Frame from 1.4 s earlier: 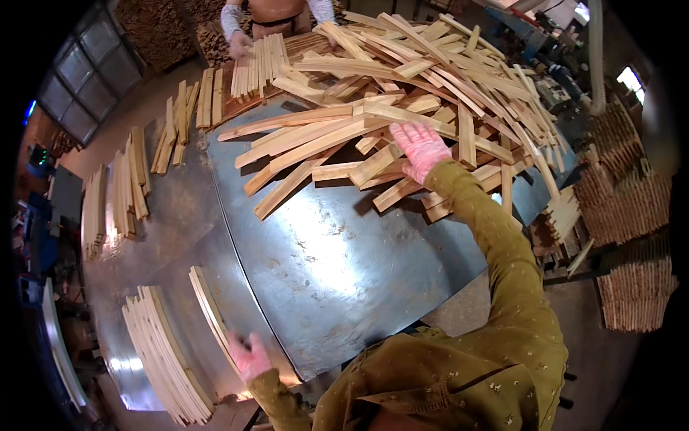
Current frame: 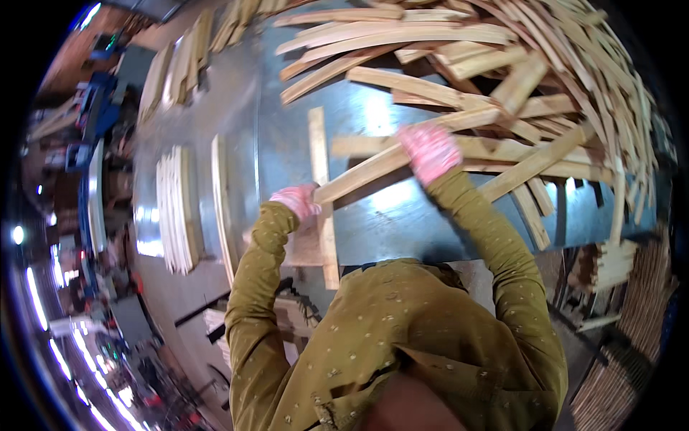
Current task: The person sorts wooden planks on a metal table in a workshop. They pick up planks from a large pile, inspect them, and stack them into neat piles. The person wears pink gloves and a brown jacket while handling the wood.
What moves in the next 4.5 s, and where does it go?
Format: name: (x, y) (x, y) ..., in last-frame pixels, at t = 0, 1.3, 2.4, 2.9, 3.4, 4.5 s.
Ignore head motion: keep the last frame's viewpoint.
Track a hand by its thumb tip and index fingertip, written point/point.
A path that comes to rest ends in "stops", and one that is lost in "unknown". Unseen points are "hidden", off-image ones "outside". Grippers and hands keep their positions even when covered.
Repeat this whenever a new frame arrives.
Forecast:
pale wooden plank: (322, 194) (239, 175) (226, 205) (226, 205) (226, 205) hidden
curved pale wooden plank: (404, 153) (308, 156) (293, 146) (282, 136) (290, 147) (228, 205)
reddish wooden plank: hidden hidden (321, 73) (309, 146) (317, 151) (240, 199)
knotty wooden plank: hidden hidden (368, 28) (357, 39) (315, 134) (287, 158)
left hand: (321, 211)/(313, 190) (254, 226)/(246, 220) (309, 186)/(334, 183) (306, 187)/(325, 183) (315, 205)/(303, 202) (252, 268)/(226, 259)
right hand: (419, 146)/(410, 129) (358, 205)/(352, 178) (338, 121)/(358, 100) (381, 48)/(392, 37) (315, 183)/(323, 162) (325, 167)/(333, 143)

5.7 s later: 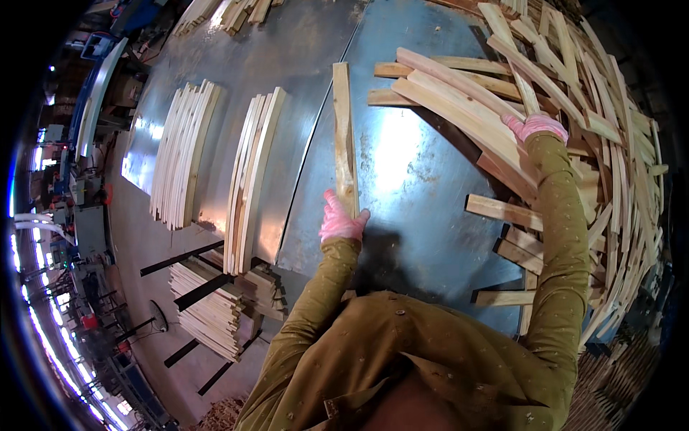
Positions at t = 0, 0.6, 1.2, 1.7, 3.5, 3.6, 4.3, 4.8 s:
knotty wooden plank: (344, 145) (345, 130) (343, 143) (356, 172) (329, 179) (329, 180) (315, 173) (311, 166)
pinkish wooden plank: (474, 106) (457, 136) (458, 125) (366, 174) (344, 177) (345, 177) (321, 177) (317, 165)
tan wooden plank: hidden (432, 175) (432, 175) (432, 175) (360, 205) (360, 206) (335, 186) (325, 170)
yellowish wooden plank: hidden (445, 178) (445, 178) (445, 178) (365, 198) (366, 198) (369, 184) (376, 186)
left hand: (366, 212)/(329, 193) (344, 203)/(336, 185) (351, 219)/(333, 192) (370, 218)/(384, 209) (352, 231)/(357, 222) (349, 231)/(355, 223) (337, 232)/(338, 219) (327, 243)/(294, 220)
right hand: (506, 117)/(534, 132) (364, 208)/(371, 187) (464, 190)/(496, 164) (397, 210)/(413, 198) (379, 201)/(364, 206) (378, 200)/(364, 204) (378, 179)/(356, 187) (407, 247)/(432, 221)

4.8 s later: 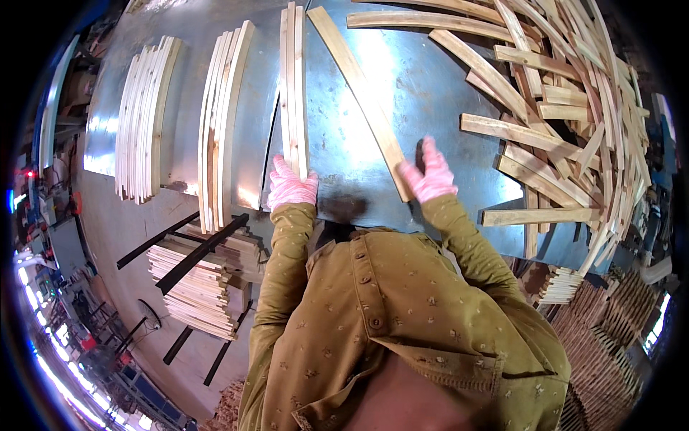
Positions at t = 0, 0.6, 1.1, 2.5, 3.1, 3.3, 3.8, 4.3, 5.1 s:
yellowish wooden plank: (364, 102) outside outside stops
brownish wooden plank: (437, 1) (437, 1) (441, 6) (380, 84) (309, 105) (309, 105) (309, 105) hidden hidden
light wooden plank: hidden hidden hidden outside (440, 77) (417, 78) (317, 98) stops
curved tan wooden plank: hidden hidden hidden (586, 29) (449, 117) (438, 101) (446, 110) (443, 75) (240, 109)
golden-brown wooden plank: hidden (444, 27) (444, 27) (444, 27) (444, 27) (444, 27) (444, 27) (444, 27) (423, 28)
left hand: (314, 176)/(273, 157) (315, 177)/(277, 162) (314, 182)/(276, 162) (399, 110)/(361, 87) (349, 130)/(307, 105) (428, 117)/(409, 110) (325, 171)/(300, 148) (410, 147)/(385, 97) (243, 150)/(210, 149)
right hand: (404, 167)/(426, 138) (270, 2)/outside (377, 14)/outside unknown

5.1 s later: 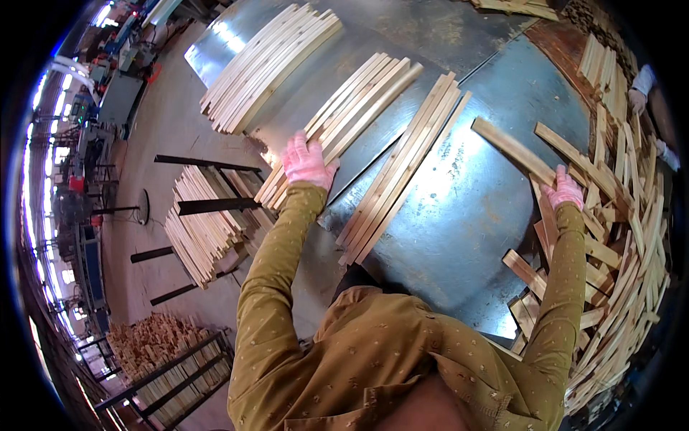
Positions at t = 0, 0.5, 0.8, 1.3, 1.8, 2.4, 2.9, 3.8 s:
golden-brown wooden plank: (527, 159) (524, 172) (486, 193) (514, 173) (519, 197) (517, 182) (498, 298) outside
left hand: (336, 163)/(311, 142) (365, 183)/(331, 150) (399, 239)/(383, 207) (478, 254)/(473, 247) (486, 244)/(476, 218) (472, 278)/(465, 273) (464, 281)/(484, 265) (520, 274)/(528, 242)
right hand: (547, 187)/(561, 164) (550, 146)/(521, 148) (512, 168)/(487, 170) (489, 218)/(483, 202) (505, 263)/(496, 244) (490, 243)/(493, 216) (531, 358)/(551, 352) (501, 429)/outside

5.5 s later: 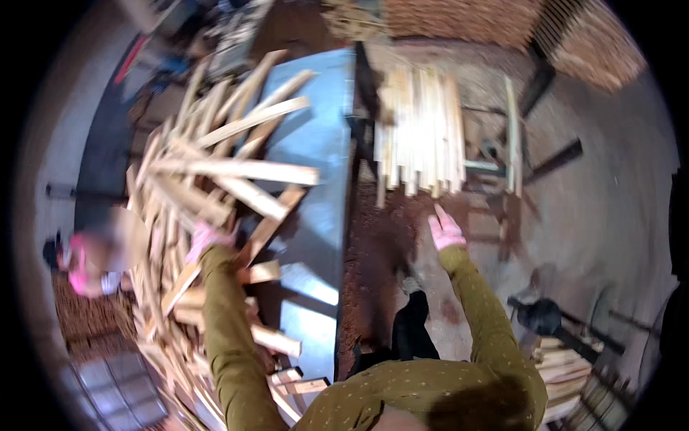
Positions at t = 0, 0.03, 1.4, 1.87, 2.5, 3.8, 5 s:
slim pale wooden plank: hidden hidden (260, 419) (246, 430) outside hidden hidden
curved reddish wooden plank: hidden hidden hidden (213, 416) outside outside outside
honey-colored wooden plank: hidden hidden hidden hidden hidden outside (241, 422)
left hand: (231, 223)/(200, 219) (230, 221)/(199, 217) (263, 420)/(279, 408) outside outside outside (246, 428)/(248, 419)
right hand: (437, 215)/(442, 204) (431, 214)/(436, 201) (273, 424)/(266, 417) (283, 427)/(278, 420) outside outside/(200, 427) (251, 427)/(252, 421)

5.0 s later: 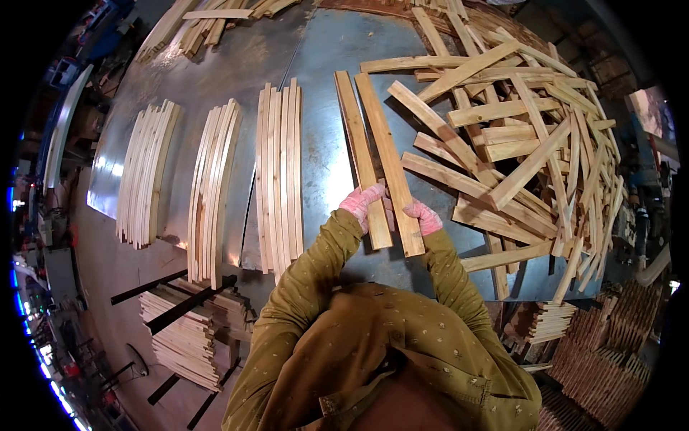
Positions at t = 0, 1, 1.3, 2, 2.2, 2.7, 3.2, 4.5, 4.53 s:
bundle of curved wooden planks: (211, 189) (211, 189) (211, 189) (211, 189) (211, 189) (211, 189) (209, 181) (181, 311) (171, 322)
honey-colored wooden plank: (362, 159) (303, 153) (301, 151) (296, 150) (261, 156) (280, 154) (287, 10) stops
orange-tan wooden plank: (391, 162) (319, 117) (328, 10) (317, 2) stops
left hand: (381, 186)/(385, 181) (324, 182)/(313, 169) (304, 219)/(265, 202) (308, 235)/(288, 220) (277, 241)/(270, 224) (286, 225)/(280, 208) (226, 236)/(186, 219) (212, 345)/(203, 324) (207, 348)/(195, 330)
right hand: (408, 208)/(390, 194) (334, 205)/(329, 197) (328, 41)/(331, 43) (312, 50)/(301, 54) (341, 93)/(340, 89) (311, 246)/(308, 226) (327, 32)/(335, 40) (277, 251)/(269, 232) (255, 268)/(245, 248)

